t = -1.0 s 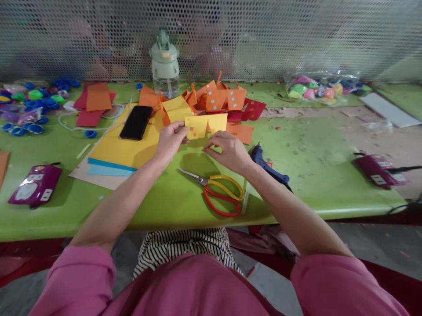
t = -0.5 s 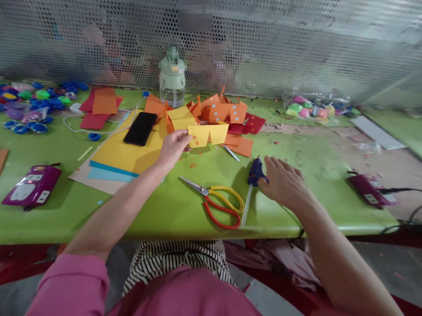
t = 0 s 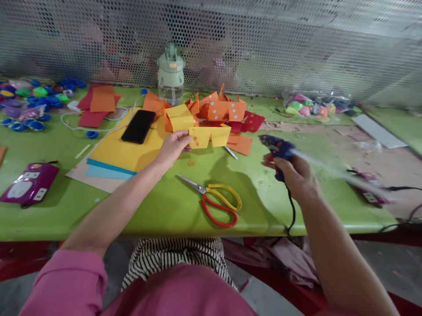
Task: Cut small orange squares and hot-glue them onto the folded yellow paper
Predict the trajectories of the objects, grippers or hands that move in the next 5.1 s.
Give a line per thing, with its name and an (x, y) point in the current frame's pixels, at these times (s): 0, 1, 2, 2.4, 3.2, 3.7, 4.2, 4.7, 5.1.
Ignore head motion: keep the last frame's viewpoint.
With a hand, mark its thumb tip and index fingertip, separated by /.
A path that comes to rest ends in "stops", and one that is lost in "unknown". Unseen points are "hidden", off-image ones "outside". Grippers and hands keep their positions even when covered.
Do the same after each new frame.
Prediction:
folded yellow paper: (210, 136) (206, 141) (202, 126) (201, 125) (200, 139) (201, 139) (201, 139) (200, 138) (201, 135)
blue hot glue gun: (246, 164) (221, 145) hidden hidden (217, 164) stops
left hand: (194, 137)/(193, 135) (197, 139)/(199, 136) (184, 129)/(187, 125) (184, 128)/(187, 124) (195, 138)/(197, 134) (195, 137)/(197, 133) (195, 138)/(199, 134) (194, 137)/(198, 131) (193, 135)/(196, 127)

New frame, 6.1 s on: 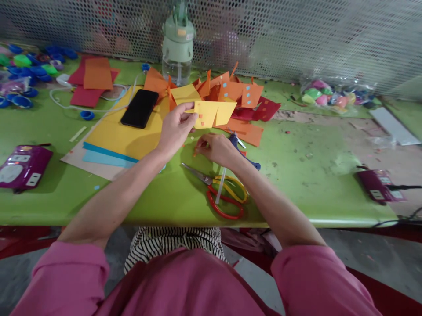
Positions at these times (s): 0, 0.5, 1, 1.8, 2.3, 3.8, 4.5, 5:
folded yellow paper: (214, 113) (215, 114) (215, 117) (212, 110) (210, 109) (206, 119) (212, 120) (215, 123)
left hand: (197, 114)/(200, 106) (199, 115)/(201, 107) (199, 117)/(200, 110) (193, 109)/(196, 102) (192, 107)/(193, 101) (201, 116)/(204, 110) (202, 116)/(202, 113) (202, 121)/(204, 116)
right hand: (200, 149)/(198, 148) (202, 145)/(203, 147) (207, 147)/(206, 145) (199, 138)/(195, 139) (197, 143)/(196, 142) (209, 104)/(212, 112) (213, 108)/(209, 105) (205, 118)/(205, 126)

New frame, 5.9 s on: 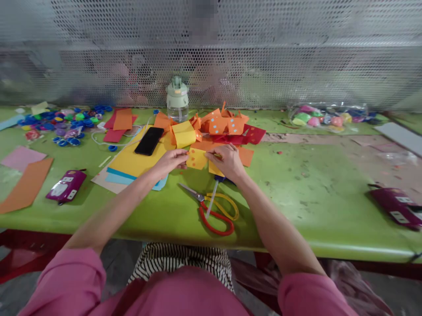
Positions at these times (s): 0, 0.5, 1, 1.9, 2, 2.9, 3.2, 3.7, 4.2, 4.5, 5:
folded yellow paper: (205, 161) (199, 157) (195, 153) (196, 161) (196, 161) (196, 161) (197, 161) (196, 162) (197, 157) (191, 150) (202, 148)
left hand: (189, 156)/(190, 154) (191, 151)/(189, 151) (190, 151)/(188, 151) (195, 155)/(191, 156) (195, 155)/(191, 157) (191, 156)/(190, 156) (190, 156)/(188, 156) (187, 147)/(187, 157) (186, 153)/(185, 152) (175, 150)/(172, 149) (167, 152)/(171, 152)
right hand: (206, 153)/(207, 156) (199, 151)/(200, 150) (192, 150)/(193, 149) (193, 154)/(194, 156) (194, 154)/(194, 156) (195, 150)/(194, 147) (198, 153)/(199, 153) (197, 154)/(198, 157) (196, 151)/(199, 153) (208, 144)/(208, 139) (206, 152)/(210, 149)

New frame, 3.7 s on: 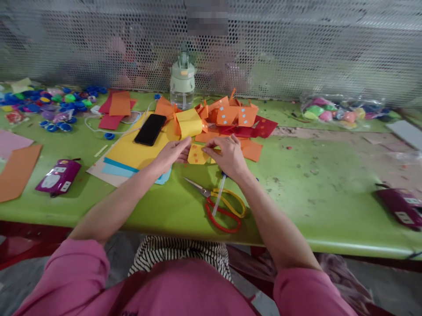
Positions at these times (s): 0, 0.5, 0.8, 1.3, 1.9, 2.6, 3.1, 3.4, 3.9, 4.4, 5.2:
folded yellow paper: (203, 154) (205, 150) (199, 142) (212, 140) (207, 143) (174, 138) (166, 145) (174, 150) (179, 150) (203, 148) (205, 173)
blue hot glue gun: (229, 175) (229, 175) (229, 175) (229, 175) (229, 175) (229, 175) (227, 168) (231, 164) (209, 171) (272, 188) (311, 194)
small metal tweezers: hidden hidden hidden hidden hidden hidden hidden (221, 148) (198, 151) (197, 173) (197, 173)
left hand: (194, 138)/(193, 149) (193, 145)/(192, 143) (181, 141)/(178, 140) (172, 143)/(176, 143) (169, 133)/(172, 134) (174, 131)/(174, 135) (167, 133)/(169, 133) (175, 143)/(177, 144) (177, 142)/(183, 140) (214, 144)/(219, 138) (215, 164)/(201, 156)
right hand: (205, 146)/(206, 150) (205, 143)/(207, 145) (219, 136)/(219, 130) (217, 145)/(220, 141) (218, 148)/(218, 144) (216, 161)/(214, 161) (236, 175)/(233, 159) (234, 165)/(233, 157) (213, 169)/(218, 167) (254, 176)/(252, 175) (278, 180)/(269, 174)

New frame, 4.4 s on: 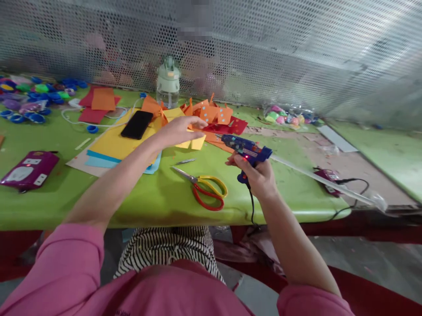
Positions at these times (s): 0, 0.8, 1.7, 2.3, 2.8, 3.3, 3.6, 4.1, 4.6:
folded yellow paper: (191, 139) (193, 161) (198, 153) (192, 151) (192, 142) (180, 167) (178, 166) stops
blue hot glue gun: (247, 151) (261, 158) (278, 164) (269, 169) (259, 168) (221, 167) (213, 171) (221, 168) (213, 168)
left hand: (201, 134)/(205, 130) (202, 152)/(189, 146) (210, 126)/(207, 133) (197, 135)/(186, 149) (185, 150)/(187, 148) (180, 158)/(177, 161) (177, 157)/(179, 159) (177, 155)/(181, 157) (179, 153)/(181, 155)
right hand: (234, 155)/(232, 158) (251, 162)/(244, 160) (269, 168)/(260, 166) (260, 172)/(252, 166) (252, 173)/(247, 154) (208, 175)/(214, 172) (202, 175)/(209, 171) (215, 167)/(208, 179) (201, 172)/(208, 181)

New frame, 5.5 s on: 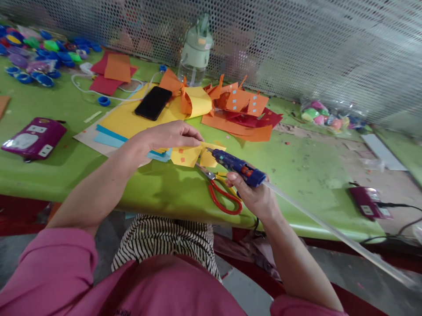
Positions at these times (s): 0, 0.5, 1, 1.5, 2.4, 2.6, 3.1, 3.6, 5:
folded yellow paper: (198, 155) (200, 154) (192, 132) (199, 135) (191, 112) (192, 112) (201, 126) (203, 126) (204, 128)
blue hot glue gun: (239, 168) (250, 165) (273, 169) stops
left hand: (202, 144)/(202, 147) (200, 143)/(202, 145) (188, 124)/(189, 125) (198, 128)/(199, 128) (185, 104)/(188, 106) (186, 106)/(189, 107) (198, 115)/(201, 116) (201, 115)/(205, 116) (205, 121)/(210, 121)
right hand: (226, 169)/(232, 180) (234, 168)/(245, 174) (258, 174)/(272, 172) (260, 169)/(256, 165) (192, 140)/(190, 140) (192, 142)/(190, 143) (211, 122)/(219, 118) (211, 120)/(217, 116) (216, 122)/(224, 119)

